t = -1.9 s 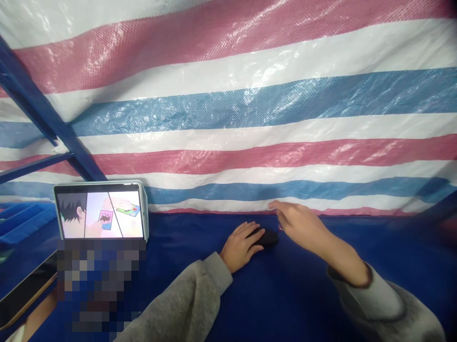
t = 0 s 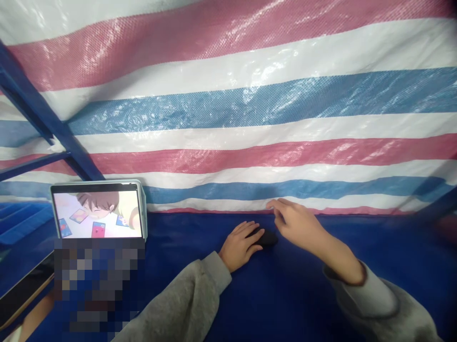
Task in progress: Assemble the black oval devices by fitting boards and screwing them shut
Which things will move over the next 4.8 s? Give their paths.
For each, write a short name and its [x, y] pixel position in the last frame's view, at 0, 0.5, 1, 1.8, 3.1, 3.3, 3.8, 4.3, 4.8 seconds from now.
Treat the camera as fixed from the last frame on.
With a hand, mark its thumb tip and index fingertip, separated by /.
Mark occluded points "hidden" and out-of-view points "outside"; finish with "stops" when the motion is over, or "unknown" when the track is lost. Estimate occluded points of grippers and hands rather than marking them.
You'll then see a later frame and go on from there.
black oval mouse base: [264, 237] [264, 236] [264, 237] [264, 236] [262, 236] [258, 237] [255, 237] [259, 243] [259, 245]
small red and clear screwdriver: hidden hidden hidden hidden [280, 228] [274, 252] [261, 274] stops
left hand: [263, 247]/[266, 231] [263, 247]/[265, 231] [263, 247]/[266, 231] [263, 247]/[265, 231] [255, 250]/[264, 229] [253, 245]/[263, 228] [258, 238]/[257, 226] [259, 246]/[257, 226] [257, 256]/[257, 221]
right hand: [282, 216]/[269, 210] [278, 212]/[268, 210] [276, 211]/[269, 213] [277, 212]/[267, 210] [282, 218]/[270, 216] [285, 244]/[269, 239] [270, 256]/[263, 250] [265, 247]/[259, 230] [265, 241]/[262, 227]

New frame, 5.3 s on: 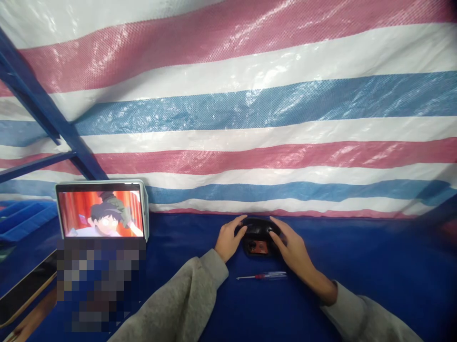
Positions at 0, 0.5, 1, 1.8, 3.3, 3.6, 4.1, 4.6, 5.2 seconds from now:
green and brown circuit board: [258, 247] [258, 247] [258, 247] [262, 229] stops
left hand: [245, 227]/[248, 216] [253, 243]/[254, 235] [256, 243]/[256, 241] [257, 235]/[259, 222] stops
right hand: [273, 232]/[270, 219] [272, 234]/[267, 229] [277, 236]/[270, 229] [269, 237]/[268, 224] [275, 234]/[272, 240] [273, 235]/[270, 235] [270, 237]/[270, 221] stops

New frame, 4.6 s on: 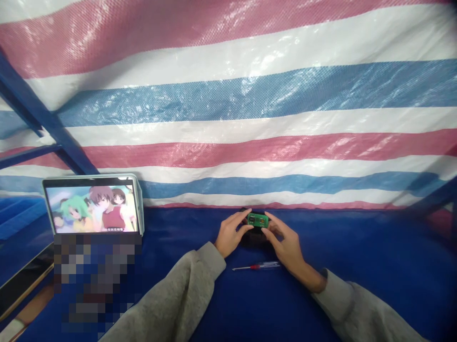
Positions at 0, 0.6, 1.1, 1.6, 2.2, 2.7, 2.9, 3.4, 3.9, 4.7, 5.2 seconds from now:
black mouse top shell: [253, 212] [253, 212] [253, 212] [253, 212] [253, 212] [253, 212] [253, 212] [253, 212] [253, 212] [257, 219] [258, 221]
green and brown circuit board: [258, 220] [258, 221] [260, 222] [258, 224] [258, 234] stops
left hand: [253, 226]/[252, 211] [253, 228]/[254, 213] [255, 231]/[258, 217] [250, 227]/[253, 220] [252, 236]/[254, 230] [253, 238]/[253, 232] [253, 237]/[253, 232] [254, 239]/[254, 234] [253, 236]/[253, 231] [254, 237]/[254, 232] [253, 231]/[253, 217]
right hand: [266, 230]/[265, 215] [266, 230]/[266, 217] [269, 227]/[268, 237] [275, 225]/[268, 230] [274, 226]/[267, 233] [273, 226]/[268, 233] [273, 226]/[268, 233] [273, 226]/[267, 233] [273, 227]/[267, 233] [267, 225]/[263, 216] [271, 219]/[267, 214]

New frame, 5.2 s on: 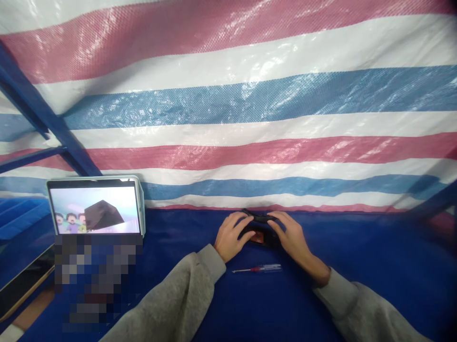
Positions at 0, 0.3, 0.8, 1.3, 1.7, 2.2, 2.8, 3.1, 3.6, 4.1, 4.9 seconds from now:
black oval mouse base: [260, 241] [260, 241] [260, 241] [259, 242] [260, 241] [261, 242] [260, 242] [260, 241] [259, 240] [254, 234] [253, 235]
black mouse top shell: [258, 222] [257, 218] [257, 226] [258, 232] [259, 234] [259, 235] [258, 235] [259, 234] [258, 233] [254, 239] hidden
small red and clear screwdriver: [257, 269] [257, 269] [257, 269] [257, 269] [257, 269] [257, 269] [257, 269] [257, 269] [257, 269] [257, 269] [262, 225]
left hand: [253, 232]/[254, 218] [253, 233]/[251, 211] [256, 238]/[250, 218] [256, 250]/[254, 215] [255, 250]/[254, 215] [256, 250]/[255, 218] [257, 249]/[256, 218] [257, 250]/[255, 218] [257, 246]/[253, 218] [258, 245]/[260, 228] [241, 219]/[248, 224]
right hand: [271, 221]/[268, 216] [275, 215]/[270, 218] [265, 232]/[261, 212] [266, 240]/[254, 223] [265, 243]/[254, 226] [267, 244]/[255, 227] [265, 244]/[253, 227] [266, 245]/[256, 225] [270, 243]/[256, 223] [268, 228]/[266, 227] [267, 221]/[268, 224]

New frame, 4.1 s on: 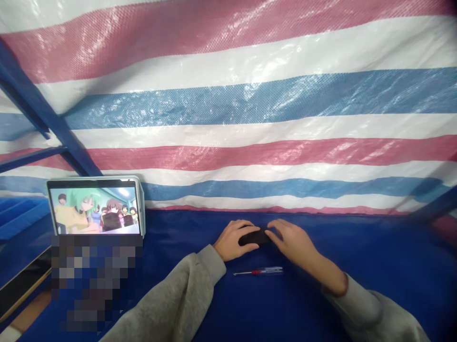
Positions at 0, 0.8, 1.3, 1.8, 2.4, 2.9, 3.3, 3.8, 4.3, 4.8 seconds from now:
small red and clear screwdriver: [258, 272] [264, 228] [266, 218] [264, 217] [263, 216] [265, 214] [273, 212] [279, 215] [276, 218] [276, 221]
left hand: [259, 247]/[261, 230] [243, 221]/[249, 226] [253, 231]/[254, 231] [249, 228]/[251, 229] [245, 225]/[248, 226] [246, 227]/[250, 220] [244, 245]/[259, 226] [259, 248]/[260, 229] stops
right hand: [269, 230]/[267, 229] [269, 223]/[269, 227] [275, 213]/[275, 215] [275, 212]/[275, 216] [275, 210]/[276, 213] [274, 204]/[280, 215] [279, 200]/[284, 208] [277, 203]/[284, 215] [275, 206]/[280, 216] [275, 206]/[275, 210]

